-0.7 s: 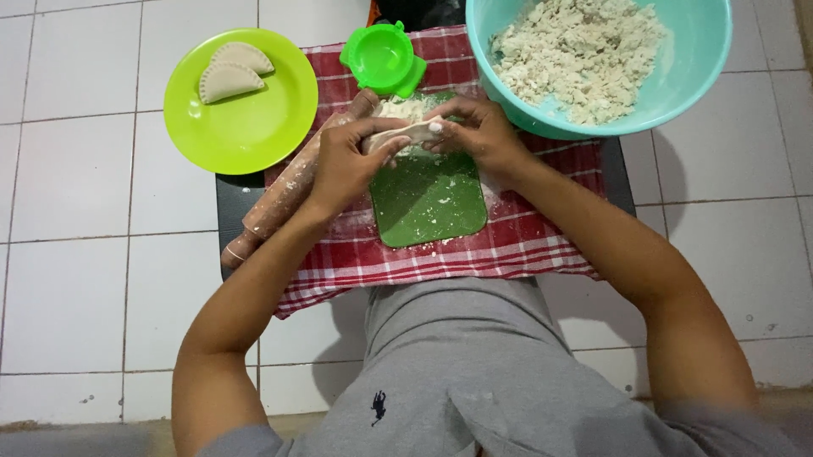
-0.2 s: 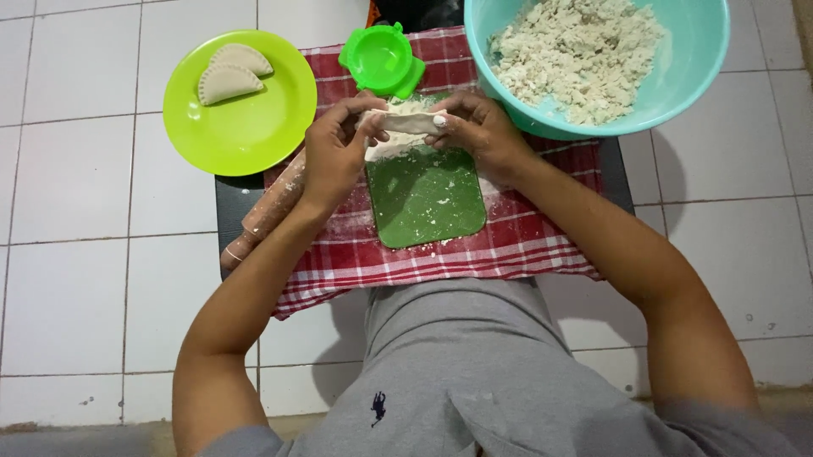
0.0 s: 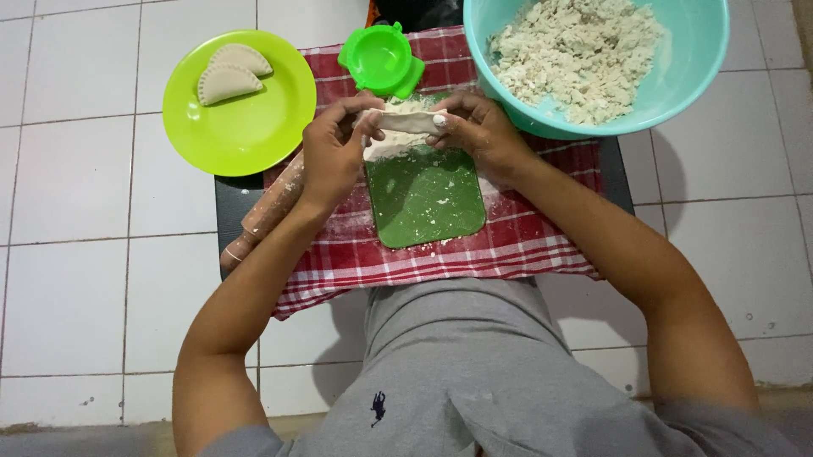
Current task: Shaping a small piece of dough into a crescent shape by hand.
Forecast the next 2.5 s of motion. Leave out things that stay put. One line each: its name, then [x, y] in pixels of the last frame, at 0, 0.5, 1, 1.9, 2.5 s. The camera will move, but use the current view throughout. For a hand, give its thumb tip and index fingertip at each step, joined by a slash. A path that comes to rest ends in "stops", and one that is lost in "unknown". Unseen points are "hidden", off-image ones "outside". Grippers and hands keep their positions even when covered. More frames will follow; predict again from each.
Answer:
small piece of white dough: [404, 122] [402, 121] [401, 120] [418, 135] [412, 148]
left hand: [375, 113]/[381, 100] [369, 112]/[373, 106] [366, 111]/[369, 107] [409, 152]/[415, 114] [411, 145]/[401, 118]
right hand: [437, 117]/[430, 110] [441, 112]/[433, 106] [441, 111]/[434, 105] [437, 119]/[423, 115] [422, 153]/[411, 130]

